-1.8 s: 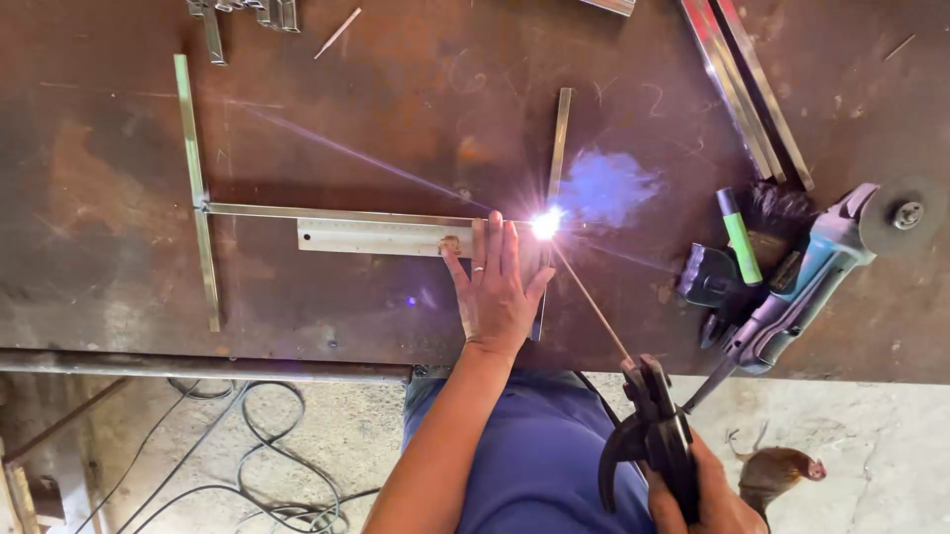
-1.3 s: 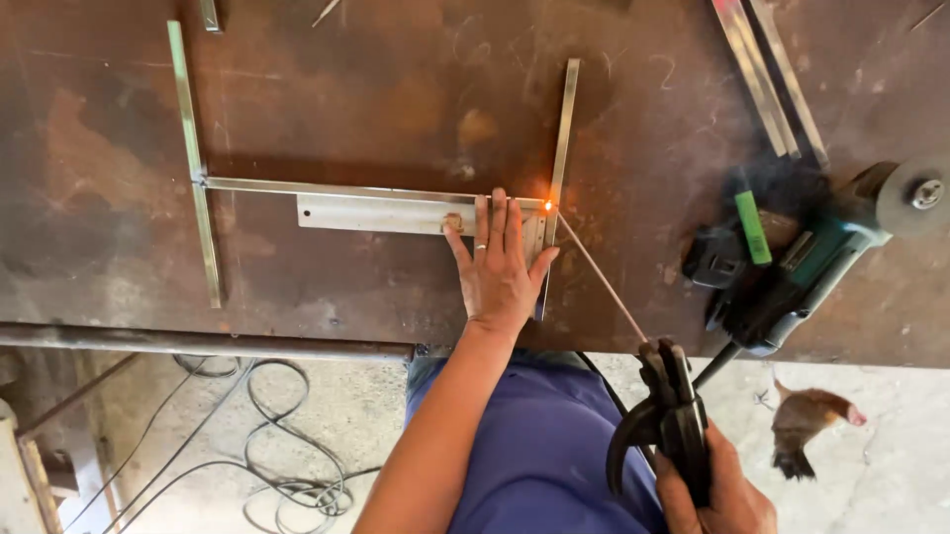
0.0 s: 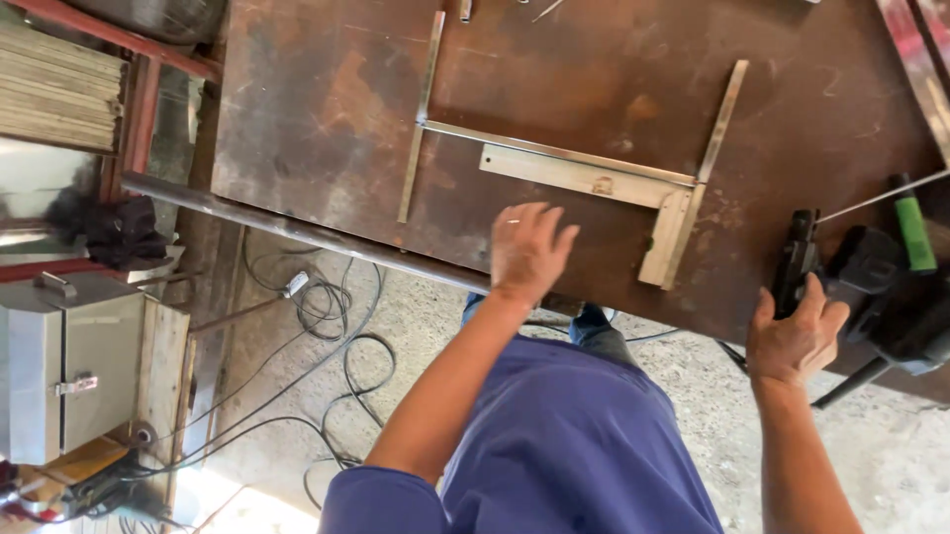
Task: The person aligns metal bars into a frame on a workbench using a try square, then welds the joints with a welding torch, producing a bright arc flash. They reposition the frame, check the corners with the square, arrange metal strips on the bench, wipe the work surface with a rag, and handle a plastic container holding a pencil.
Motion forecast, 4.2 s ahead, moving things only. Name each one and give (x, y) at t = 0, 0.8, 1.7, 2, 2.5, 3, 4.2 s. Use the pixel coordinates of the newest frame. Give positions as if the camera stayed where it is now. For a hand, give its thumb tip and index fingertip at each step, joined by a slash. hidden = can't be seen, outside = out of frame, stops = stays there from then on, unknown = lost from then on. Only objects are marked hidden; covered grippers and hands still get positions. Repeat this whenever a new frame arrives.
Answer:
black welding electrode holder with rod: (797, 267) (753, 253) stops
left hand: (571, 227)/(556, 207) (405, 199)/(389, 187) (502, 179)/(491, 137) (504, 182)/(491, 138) (503, 185)/(487, 135) (496, 188)/(476, 134) (499, 189)/(465, 130)
right hand: (765, 295)/(811, 276) (644, 253)/(659, 258) (632, 230)/(664, 241) (631, 231)/(662, 243) (625, 232)/(656, 239) (633, 246)/(645, 254) (635, 243)/(664, 235)

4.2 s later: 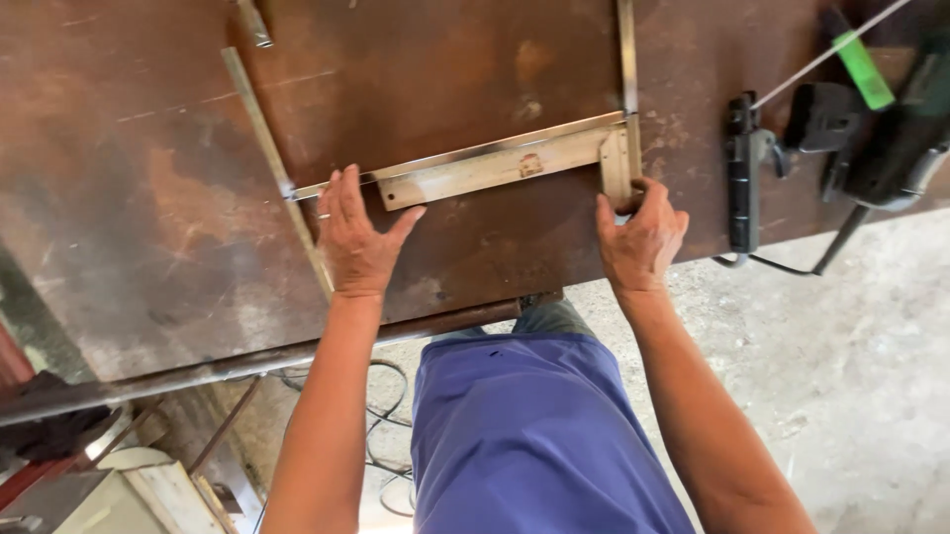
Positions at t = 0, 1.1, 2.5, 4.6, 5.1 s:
L-shaped metal try square: (528, 163) (520, 131) (510, 163) (545, 176) (547, 168)
H-shaped welded metal frame: (460, 154) (459, 120) stops
left hand: (427, 213)/(353, 168) (318, 296)/(306, 303) (340, 357)/(334, 362) unknown
right hand: (600, 200)/(630, 182) (595, 186)/(624, 184) (590, 217)/(623, 210) (578, 226)/(645, 212) (581, 220)/(648, 207)

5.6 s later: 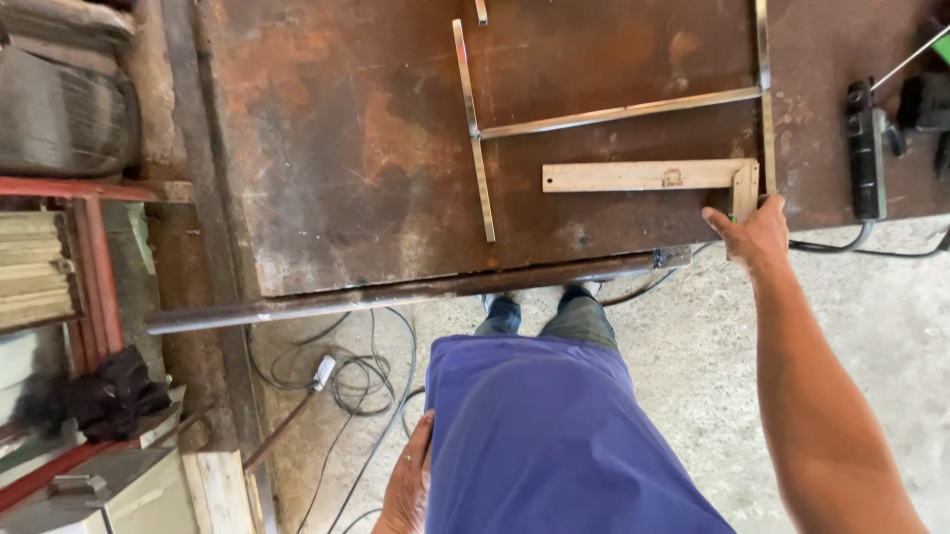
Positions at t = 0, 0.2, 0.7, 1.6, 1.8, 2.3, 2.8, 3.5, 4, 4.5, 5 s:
L-shaped metal try square: (671, 175) (664, 173) (673, 176) (656, 183) (661, 195) (676, 205) (677, 184) (682, 175) (728, 216) (741, 197) (491, 217)
short square metal bar: hidden hidden hidden hidden hidden hidden (463, 94) (499, 116) (593, 158) stops
left hand: (456, 531)/(456, 510) (439, 460)/(440, 429) (451, 425)/(454, 366) outside/(454, 1) outside outside (470, 148)/(466, 146) (498, 189)/(487, 183) (550, 194)/(551, 185) (551, 200)/(550, 171) (522, 164)/(529, 190)
right hand: (707, 212)/(767, 206) (701, 211)/(755, 201) (711, 215)/(763, 209) (712, 215)/(743, 203) (718, 221)/(748, 210) (735, 228)/(766, 216) (736, 210)/(769, 198) (741, 206)/(772, 197) (795, 240)/(820, 234) (805, 225)/(822, 222) (572, 226)/(583, 189)

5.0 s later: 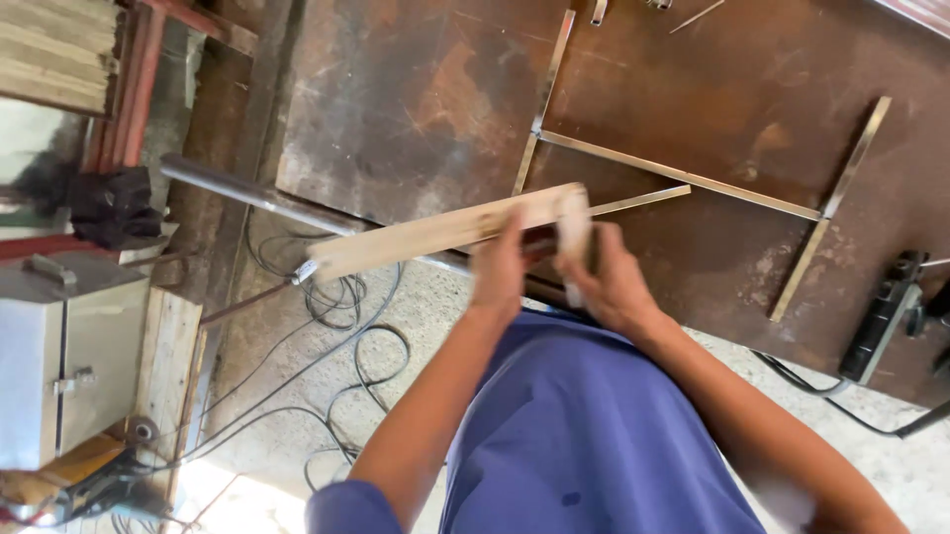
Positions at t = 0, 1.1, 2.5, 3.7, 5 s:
L-shaped metal try square: (487, 223) (326, 301) (360, 350) (371, 353) (373, 376)
short square metal bar: (606, 209) (605, 225) (657, 148) (637, 116) (626, 104)
left hand: (532, 191)/(534, 212) (353, 296)/(351, 302) (383, 351)/(383, 357) (394, 352)/(390, 354) (395, 373)/(393, 381)
right hand: (557, 265)/(586, 233) (611, 238)/(620, 228) (667, 161)/(668, 151) (642, 124)/(639, 104) (631, 113)/(622, 95)

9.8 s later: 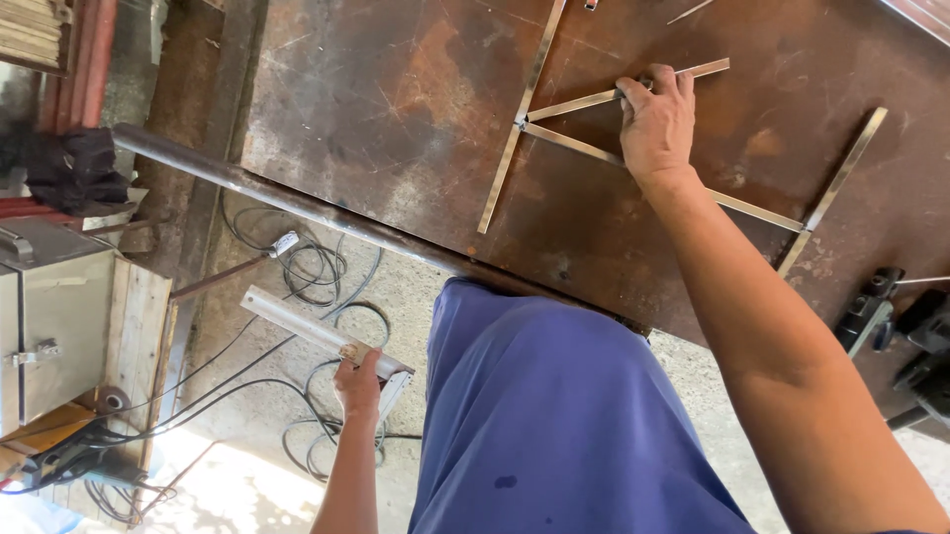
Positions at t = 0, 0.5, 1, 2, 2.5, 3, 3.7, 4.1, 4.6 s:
L-shaped metal try square: (349, 347) (351, 349) (349, 350) (414, 276) (751, 229) (773, 274) (683, 245) (655, 212) (658, 225)
H-shaped welded metal frame: (663, 177) (663, 177) (663, 177) (663, 177) (663, 177) (620, 155) (404, 113) (371, 93) (380, 105)
short square metal bar: (628, 90) (627, 85) (627, 81) (748, 229) (738, 294) (791, 349) (683, 317) (607, 236) (513, 206)
left hand: (375, 351)/(372, 359) (381, 348)/(377, 358) (379, 350)/(375, 359) (429, 300)/(406, 298) (743, 266)/(710, 247) (462, 164)/(445, 155) (242, 103)/(238, 102) (207, 93)/(187, 81) (225, 102)/(214, 90)
right hand: (629, 97)/(619, 85) (623, 101)/(618, 76) (628, 94)/(620, 72) (733, 246)/(747, 240) (716, 290)/(716, 288) (758, 343)/(757, 340) (671, 301)/(664, 298) (579, 228)/(589, 240) (483, 198)/(491, 210)

